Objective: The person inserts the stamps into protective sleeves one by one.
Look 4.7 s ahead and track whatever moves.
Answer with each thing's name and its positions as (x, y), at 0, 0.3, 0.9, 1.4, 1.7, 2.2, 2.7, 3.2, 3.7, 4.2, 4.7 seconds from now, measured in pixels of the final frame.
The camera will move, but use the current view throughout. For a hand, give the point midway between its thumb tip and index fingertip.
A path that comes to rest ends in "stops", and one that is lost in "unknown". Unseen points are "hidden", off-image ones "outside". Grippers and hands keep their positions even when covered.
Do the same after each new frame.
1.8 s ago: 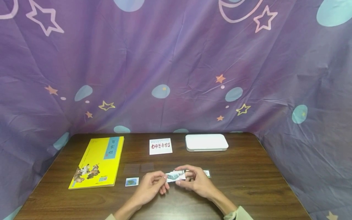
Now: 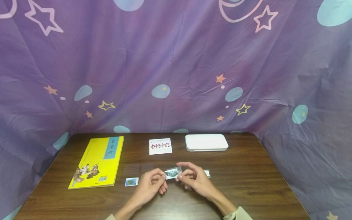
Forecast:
teal landscape stamp: (172, 174) (171, 174) (172, 173) (172, 173) (172, 173) (175, 178) (176, 179) (176, 178) (177, 178) (177, 178) (174, 179)
right hand: (183, 169) (183, 169) (183, 170) (183, 170) (183, 170) (180, 175) (179, 178) (179, 177) (179, 179) (179, 178) (177, 174)

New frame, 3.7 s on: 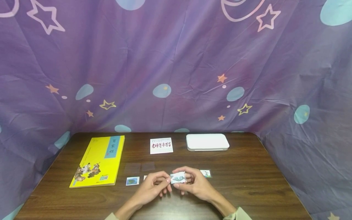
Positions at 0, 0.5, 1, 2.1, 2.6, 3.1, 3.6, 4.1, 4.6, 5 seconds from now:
teal landscape stamp: (178, 178) (178, 178) (175, 178) (164, 173) stops
clear plastic sleeve: (179, 177) (179, 177) (175, 178) (164, 173) stops
white stamp with brown figure: (145, 177) (145, 177) (145, 177) (145, 177) (151, 180) (152, 176) (151, 174) (153, 173) (165, 174) (167, 178)
clear plastic sleeve: (148, 166) (148, 166) (148, 166) (148, 166) (148, 166) (148, 166) (150, 165) (158, 158) (177, 163) (180, 178)
left hand: (177, 180) (178, 180) (175, 180) (156, 177) (157, 177) (158, 172) (156, 170) (158, 170) (170, 171) (171, 175)
right hand: (180, 178) (180, 178) (178, 174) (167, 170) (168, 171) (160, 163) (159, 165) (165, 158) (183, 165) (186, 177)

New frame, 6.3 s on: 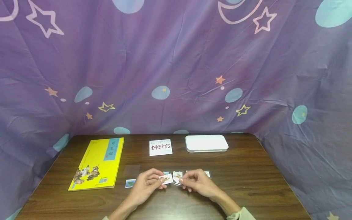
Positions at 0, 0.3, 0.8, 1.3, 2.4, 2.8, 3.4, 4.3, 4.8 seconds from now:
left hand: (170, 176) (170, 176) (170, 175) (170, 176) (171, 178) (171, 179) (172, 181) stops

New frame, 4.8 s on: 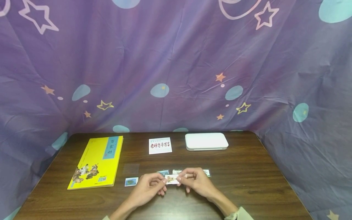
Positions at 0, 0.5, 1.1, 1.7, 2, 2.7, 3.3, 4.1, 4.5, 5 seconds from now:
clear plastic sleeve: (180, 178) (179, 177) (179, 178) (177, 178) (177, 179) (176, 178) (176, 178) (176, 179) (176, 180) (169, 179)
right hand: (183, 177) (180, 175) (179, 178) (177, 179) (177, 179) (176, 178) (176, 179) (175, 180) (175, 179) (175, 175)

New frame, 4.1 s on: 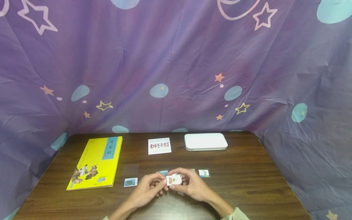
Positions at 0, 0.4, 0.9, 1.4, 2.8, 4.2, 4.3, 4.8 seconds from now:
white stamp with brown figure: (174, 180) (174, 181) (168, 180) (155, 177) (143, 177) stops
clear plastic sleeve: (175, 180) (175, 180) (169, 179) (156, 177) (145, 178) stops
blue and green stamp: (131, 182) (131, 182) (131, 182) hidden (131, 180) (130, 173) (131, 172) (154, 166)
clear plastic sleeve: (130, 169) (130, 169) (130, 169) (130, 169) (130, 169) (138, 160) (142, 154) (168, 165)
left hand: (173, 181) (173, 181) (169, 180) (157, 176) (138, 178) (137, 174) (138, 173) (161, 166)
right hand: (175, 180) (174, 180) (174, 175) (161, 173) (151, 172) (146, 159) (150, 156) (176, 159)

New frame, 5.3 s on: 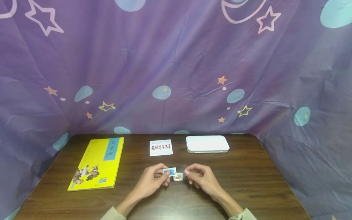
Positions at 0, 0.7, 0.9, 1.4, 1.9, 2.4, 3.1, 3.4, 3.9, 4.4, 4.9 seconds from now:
clear plastic sleeve: (183, 170) (182, 179) (182, 180) (183, 179) stops
right hand: (190, 170) (188, 176) stops

